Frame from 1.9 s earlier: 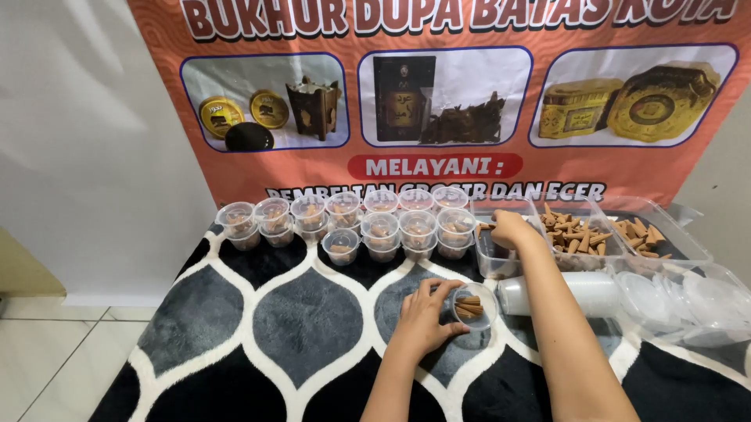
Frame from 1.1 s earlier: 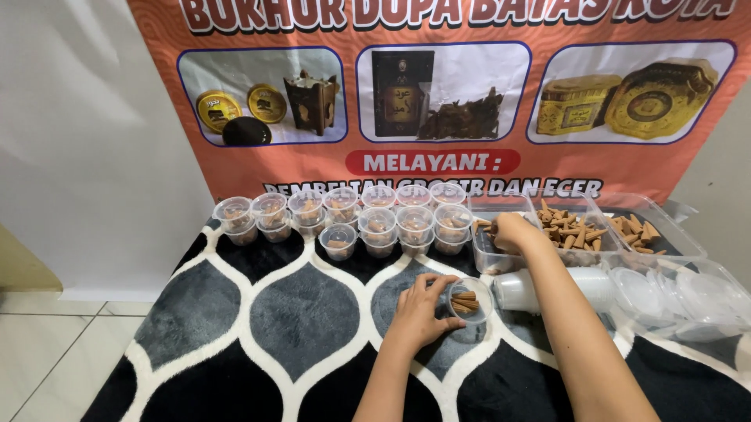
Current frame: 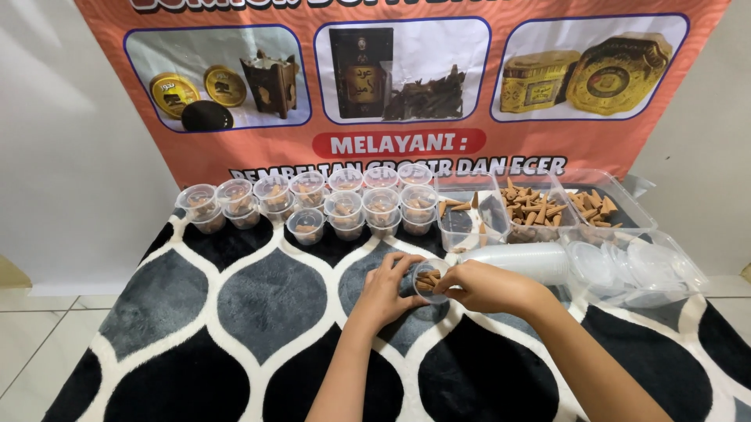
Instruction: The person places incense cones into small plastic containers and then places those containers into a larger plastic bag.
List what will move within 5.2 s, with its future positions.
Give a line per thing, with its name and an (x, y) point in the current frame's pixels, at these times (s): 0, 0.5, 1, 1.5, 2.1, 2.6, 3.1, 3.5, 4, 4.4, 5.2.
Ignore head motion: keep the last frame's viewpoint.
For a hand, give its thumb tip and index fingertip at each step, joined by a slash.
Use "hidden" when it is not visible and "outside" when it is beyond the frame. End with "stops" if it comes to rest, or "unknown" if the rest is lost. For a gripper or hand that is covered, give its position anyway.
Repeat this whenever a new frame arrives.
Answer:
brown incense cone: hidden hidden hidden hidden hidden hidden (477, 218) (455, 274) (444, 279) hidden hidden
right hand: (448, 296)/(444, 304) (439, 299)/(431, 302) (442, 291)/(429, 291) (481, 208)/(469, 208) (456, 212)/(451, 215) (464, 226)/(459, 222) (475, 218)/(473, 213) (458, 275)/(459, 276) (448, 281)/(448, 286) (522, 244)/(517, 243) (600, 252)/(606, 256)

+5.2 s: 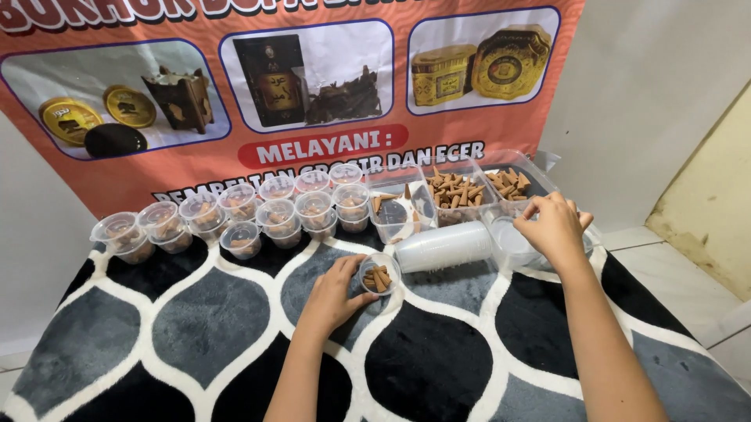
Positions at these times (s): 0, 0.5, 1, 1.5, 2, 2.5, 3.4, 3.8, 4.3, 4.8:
clear plastic cup with incense cones: (378, 275) (377, 275) (371, 275) (372, 277) (376, 282) (381, 286) (386, 283) (388, 285) (388, 278) (390, 265)
round clear plastic lid: hidden (522, 208) (383, 266) (375, 272) (382, 280) (384, 283) (387, 277) (388, 279) (388, 272) (390, 257)
left hand: (376, 297)/(368, 256) (376, 297)/(364, 257) (376, 300)/(363, 260) (375, 302)/(363, 264) (382, 306)/(375, 263) (346, 252)/(366, 249) (385, 265)/(382, 263) (391, 267)/(385, 265) (385, 262)/(378, 254) (384, 259)/(384, 260)
right hand: (517, 222)/(524, 224) (502, 202)/(514, 204) (403, 277)/(408, 291) (393, 286)/(398, 294) (386, 282)/(390, 265) (374, 279)/(381, 268) (390, 263)/(378, 258) (390, 264)/(380, 259) (394, 258)/(386, 252) (408, 252)/(405, 252)

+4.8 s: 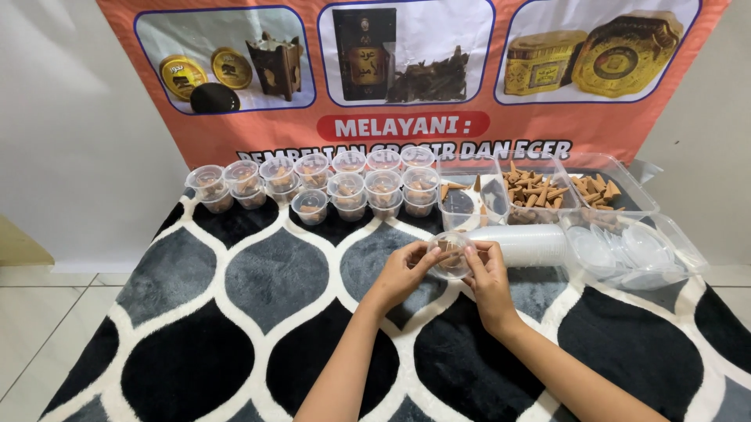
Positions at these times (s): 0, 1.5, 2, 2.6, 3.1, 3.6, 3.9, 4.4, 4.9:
clear plastic cup with incense cones: (449, 257) (443, 275) (436, 275) (443, 259) (441, 268) (443, 269) (442, 269) (448, 264) (436, 263)
round clear plastic lid: (451, 249) (445, 269) (436, 269) (443, 251) (441, 262) (445, 265) (444, 264) (448, 258) (435, 255)
left hand: (445, 250)/(443, 251) (451, 256)/(440, 247) (445, 257)/(436, 246) (438, 247)/(432, 235) (447, 253)/(439, 243) (453, 259)/(441, 246) (453, 260)/(442, 244) (455, 267)/(440, 257) (429, 248)/(430, 229)
right hand: (470, 247)/(466, 246) (449, 257)/(443, 243) (447, 261)/(442, 255) (459, 257)/(463, 246) (447, 259)/(445, 246) (446, 262)/(443, 243) (445, 263)/(445, 244) (455, 259)/(454, 243) (438, 267)/(442, 257)

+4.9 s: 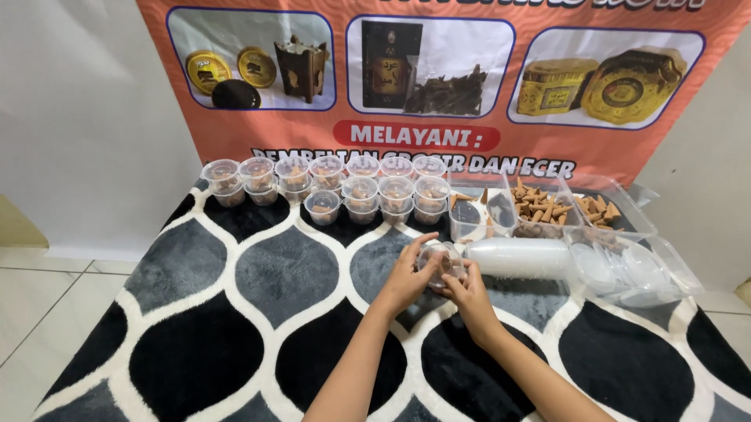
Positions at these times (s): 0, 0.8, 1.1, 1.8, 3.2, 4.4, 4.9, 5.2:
left hand: (440, 253)/(440, 236) (441, 245)/(420, 233) (445, 247)/(424, 236) (448, 265)/(447, 248) (453, 261)/(445, 276) (443, 256)/(436, 247) (449, 257)/(440, 248) (434, 245)/(434, 243)
right hand: (445, 273)/(449, 264) (442, 259)/(434, 249) (445, 259)/(435, 249) (460, 257)/(453, 248) (465, 257)/(469, 248) (436, 267)/(448, 275) (454, 257)/(454, 247) (442, 266)/(448, 253)

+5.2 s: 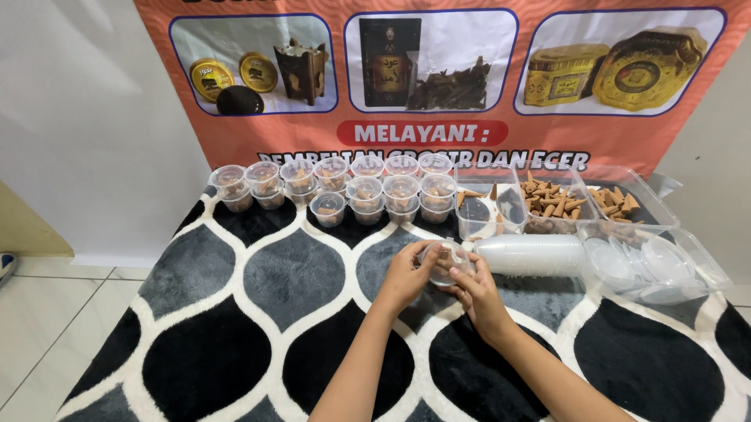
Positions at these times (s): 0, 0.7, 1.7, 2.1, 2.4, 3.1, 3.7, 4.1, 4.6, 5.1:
clear plastic cup with incense cones: (445, 264) (445, 270) (426, 268) (337, 221) (317, 201) stops
round clear plastic lid: (447, 258) (447, 266) (426, 263) (337, 216) (316, 197) (324, 191) stops
left hand: (441, 245)/(442, 244) (456, 251)/(440, 238) (424, 296)/(413, 264) (355, 234)/(333, 230) (334, 212)/(306, 207) (339, 207)/(311, 203) (347, 198)/(290, 181) (476, 257)/(472, 227) (481, 279)/(488, 241) (475, 278)/(480, 240)
right hand: (450, 267)/(457, 254) (449, 257)/(446, 260) (450, 266)/(433, 265) (438, 274)/(425, 281) (435, 276)/(422, 291) (437, 280)/(422, 295) (440, 279)/(426, 289) (504, 260)/(494, 250) (505, 281)/(497, 243) (505, 279)/(501, 246)

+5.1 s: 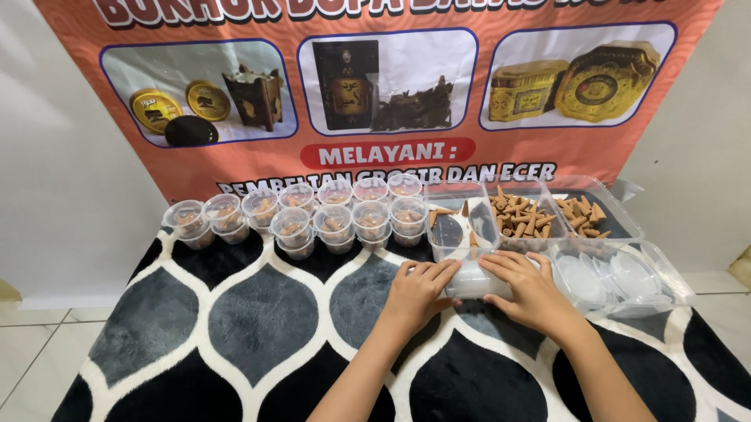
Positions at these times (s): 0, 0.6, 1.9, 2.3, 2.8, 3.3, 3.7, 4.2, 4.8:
small clear plastic cup: (459, 280) (419, 273) (407, 271) (404, 270) stops
brown incense cone: hidden hidden hidden hidden hidden hidden (446, 210) (409, 262) (406, 275)
left hand: (455, 301)/(458, 263) (423, 294)/(410, 256) (411, 292)/(394, 258) (410, 290)/(391, 257) (410, 290)/(393, 257) (411, 289)/(393, 256) (411, 289)/(393, 255) (410, 286)/(395, 252) (410, 283)/(395, 252)
right hand: (485, 300)/(478, 266) (490, 306)/(489, 273) (455, 229)/(457, 231) (454, 237)/(461, 231) (461, 237)/(465, 229) (457, 236)/(458, 233) (454, 219)/(445, 213) (410, 270)/(410, 262) (412, 273)/(418, 271)

